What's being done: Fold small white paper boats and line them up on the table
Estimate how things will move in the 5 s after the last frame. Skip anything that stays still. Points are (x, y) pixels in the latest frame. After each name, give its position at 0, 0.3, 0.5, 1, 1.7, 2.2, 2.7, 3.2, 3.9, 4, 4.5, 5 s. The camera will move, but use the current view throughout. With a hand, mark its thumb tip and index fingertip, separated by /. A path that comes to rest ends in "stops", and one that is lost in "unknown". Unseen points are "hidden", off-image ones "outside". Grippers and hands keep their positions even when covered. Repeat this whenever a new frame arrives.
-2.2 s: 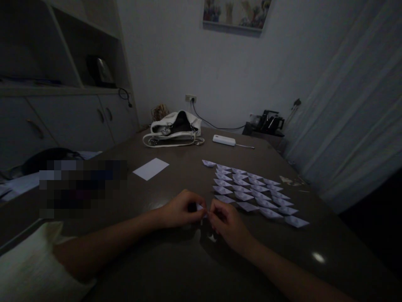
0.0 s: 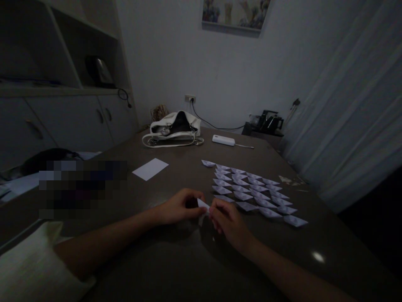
left hand: (207, 211)/(205, 208) (209, 212)/(204, 212) (209, 211)/(204, 211) (209, 208)/(203, 210) (209, 206)/(203, 211) (209, 205)/(204, 210) (206, 209)/(213, 203) (208, 211)/(213, 201) (208, 203)/(212, 209) (208, 201)/(210, 211) (208, 199)/(208, 211) (208, 201)/(206, 214)
right hand: (208, 206)/(212, 219) (209, 208)/(214, 219) (208, 209)/(212, 220) (212, 205)/(214, 216) (210, 208)/(213, 220) (207, 209)/(210, 221) (212, 206)/(215, 218) (215, 199)/(215, 213) stops

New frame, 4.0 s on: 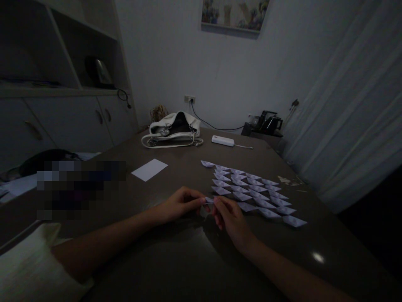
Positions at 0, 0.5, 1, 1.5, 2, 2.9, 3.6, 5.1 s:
small white folded paper boat: (209, 201) (207, 204) (206, 207) (203, 210) (208, 204) (210, 204) (209, 204) (206, 207)
left hand: (207, 201)/(209, 211) (207, 200)/(207, 211) (207, 201)/(205, 214) (208, 205)/(202, 215) (208, 206)/(204, 208) (208, 209)/(211, 201) (209, 209)/(210, 204) (207, 199)/(204, 208)
right hand: (214, 197)/(213, 213) (214, 196)/(214, 215) (212, 199)/(213, 218) (206, 208)/(209, 222) (209, 204)/(212, 217) (213, 197)/(210, 207) (210, 201)/(207, 207) (204, 207)/(205, 219)

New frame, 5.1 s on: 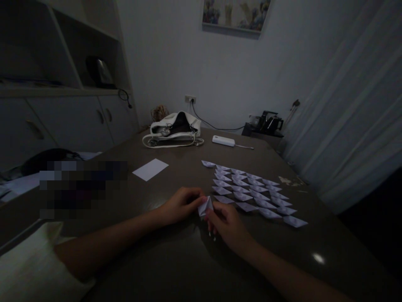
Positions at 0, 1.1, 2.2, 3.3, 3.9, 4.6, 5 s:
small white folded paper boat: (206, 207) (212, 201) (208, 207) stops
left hand: (207, 199)/(204, 208) (209, 202)/(205, 214) (209, 210)/(213, 209) (207, 206)/(213, 202) stops
right hand: (205, 208)/(205, 220) (208, 203)/(209, 208) (211, 201)/(217, 203) (205, 201)/(208, 201) (207, 202)/(209, 204) (207, 207)/(210, 201) (209, 203)/(212, 202)

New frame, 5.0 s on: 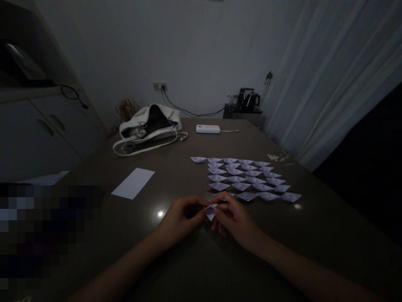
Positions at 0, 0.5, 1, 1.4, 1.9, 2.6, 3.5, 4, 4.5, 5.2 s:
small white folded paper boat: (210, 211) (211, 211) (211, 213) (211, 212) (209, 213) (210, 214) (214, 218) (215, 226) (214, 219) (212, 213)
left hand: (210, 211)/(214, 208) (210, 212)/(213, 212) (210, 215)/(213, 214) (210, 215)/(214, 212) (212, 216)/(211, 213) (211, 209)/(209, 217) (213, 223)/(208, 230) (216, 221)/(207, 237) (216, 219)/(214, 231) (213, 212)/(211, 221)
right hand: (212, 209)/(213, 205) (212, 208)/(212, 206) (213, 208)/(211, 212) (209, 217)/(217, 209) (207, 223)/(216, 213) (207, 218)/(209, 232) (212, 229)/(217, 242) (208, 231)/(220, 247) (213, 215)/(220, 238) (210, 219)/(212, 234)

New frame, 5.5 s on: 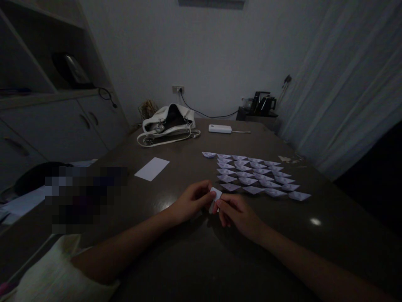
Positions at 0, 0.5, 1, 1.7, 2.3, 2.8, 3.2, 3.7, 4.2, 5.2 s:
left hand: (220, 192)/(215, 199) (220, 196)/(216, 202) (220, 200)/(213, 205) (217, 192)/(213, 195) (218, 193)/(214, 200) (217, 197)/(213, 203) (218, 197)/(217, 198) (217, 197)/(216, 197) stops
right hand: (215, 200)/(214, 213) (219, 198)/(220, 210) (216, 199)/(220, 218) (215, 199)/(216, 216) (218, 195)/(217, 210) (221, 193)/(220, 193) (220, 195)/(218, 196) (220, 196)/(218, 198) stops

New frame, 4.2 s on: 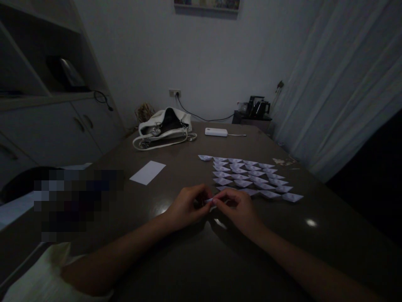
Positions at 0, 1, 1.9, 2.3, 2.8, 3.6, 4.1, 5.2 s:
small white folded paper boat: (212, 203) (212, 203) (212, 198) (212, 195) (211, 192) (213, 190) (213, 188) (209, 193)
left hand: (212, 204)/(212, 203) (211, 203)/(212, 204) (209, 194)/(208, 195) (207, 190)/(205, 191) (205, 187)/(202, 188) (204, 183)/(201, 184) (204, 183)/(202, 185) (215, 199)/(214, 196)
right hand: (214, 199)/(213, 203) (214, 202)/(213, 204) (219, 194)/(218, 196) (220, 191)/(220, 194) (222, 190)/(222, 193) (223, 188)/(224, 193) (225, 185)/(226, 191) (222, 192)/(222, 196)

